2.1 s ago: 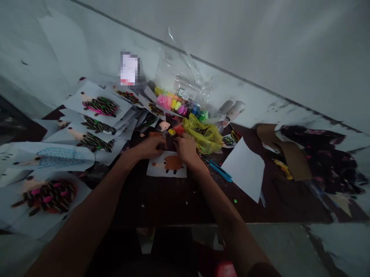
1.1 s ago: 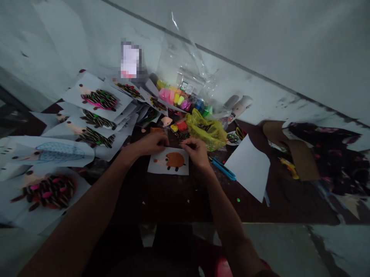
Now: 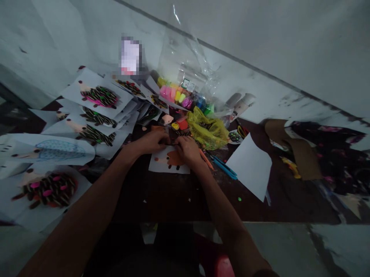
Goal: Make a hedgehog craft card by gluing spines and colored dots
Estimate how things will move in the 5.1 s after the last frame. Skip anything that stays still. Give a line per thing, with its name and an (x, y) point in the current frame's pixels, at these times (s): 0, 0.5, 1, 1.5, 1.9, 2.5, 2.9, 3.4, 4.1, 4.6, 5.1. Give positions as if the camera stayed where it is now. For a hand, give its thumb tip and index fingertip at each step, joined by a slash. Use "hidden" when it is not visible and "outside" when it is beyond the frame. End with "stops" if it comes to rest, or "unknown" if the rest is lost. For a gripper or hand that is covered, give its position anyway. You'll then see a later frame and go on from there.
striped sunflower seed: (174, 145) (168, 156) stops
right hand: (176, 144)/(174, 144) (172, 151)/(168, 153) (169, 152)/(167, 154) (171, 151)/(167, 153) (189, 142)/(186, 142) (184, 135)/(183, 135) (177, 151)/(173, 153) (173, 154)/(169, 154) (170, 156)/(169, 155) (176, 152)/(173, 153) (186, 143)/(185, 144)

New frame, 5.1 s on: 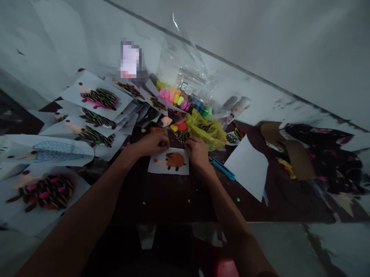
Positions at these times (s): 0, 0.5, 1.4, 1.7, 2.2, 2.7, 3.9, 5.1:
right hand: (185, 144)/(183, 145) (181, 136)/(179, 137) (177, 159)/(172, 158) (177, 158)/(170, 157) (172, 158)/(169, 157) (171, 159)/(170, 157) (181, 139)/(179, 139) (182, 157)/(179, 159)

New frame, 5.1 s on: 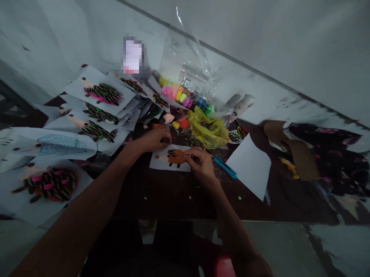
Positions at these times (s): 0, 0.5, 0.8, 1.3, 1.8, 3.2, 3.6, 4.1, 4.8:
striped sunflower seed: (182, 155) (174, 155) (172, 154) (173, 154) (173, 154) hidden hidden hidden hidden
right hand: (184, 154)/(181, 155) (179, 156)/(173, 157) (178, 157)/(172, 155) (174, 158)/(171, 155) (177, 157)/(173, 154) (178, 158)/(173, 159) (175, 159)/(170, 159) (174, 159)/(170, 158) (183, 154)/(181, 155)

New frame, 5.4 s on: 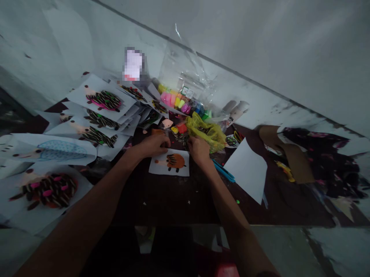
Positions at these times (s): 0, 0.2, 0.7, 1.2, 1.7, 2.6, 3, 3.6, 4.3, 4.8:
striped sunflower seed: hidden (189, 141) (173, 163) (172, 163) (171, 163) (172, 163) hidden hidden hidden hidden
striped sunflower seed: hidden hidden hidden hidden hidden hidden hidden (179, 144) (174, 152) (173, 154)
right hand: (189, 141)/(187, 143) (190, 143)/(186, 143) (176, 164)/(170, 164) (175, 164)/(169, 164) (175, 164)/(170, 165) (185, 139)/(184, 141) (176, 138)/(174, 138) (183, 144)/(178, 144) (180, 150)/(174, 152) (178, 152)/(172, 153)

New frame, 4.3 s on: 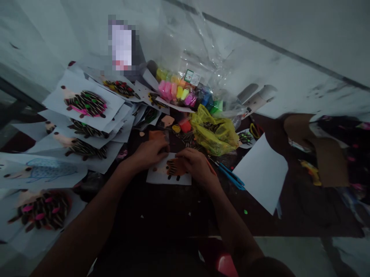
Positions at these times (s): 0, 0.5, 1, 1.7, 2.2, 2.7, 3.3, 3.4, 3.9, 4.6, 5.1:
striped sunflower seed: hidden hidden hidden hidden hidden (186, 143) (177, 160) (177, 160) (175, 161) stops
right hand: (181, 156)/(174, 158) (179, 158)/(173, 159) (176, 158)/(172, 160) (178, 157)/(173, 156) (183, 143)/(183, 142) (186, 146)/(183, 147) (183, 161)/(176, 161) (183, 160)/(177, 162) (179, 162)/(176, 163) (178, 162)/(176, 162) (185, 140)/(184, 140)

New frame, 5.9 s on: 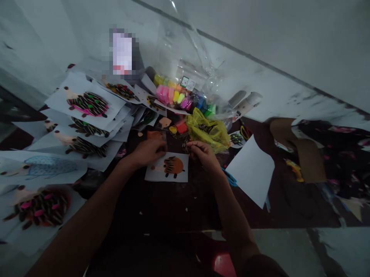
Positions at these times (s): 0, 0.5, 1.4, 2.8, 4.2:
striped sunflower seed: (187, 145) (180, 156) (174, 160) (172, 161) hidden
striped sunflower seed: hidden hidden hidden (188, 150) (178, 153)
right hand: (189, 147)/(185, 146) (182, 158)/(179, 158) (179, 160)/(174, 160) (188, 151)/(184, 152) (181, 153)/(176, 154)

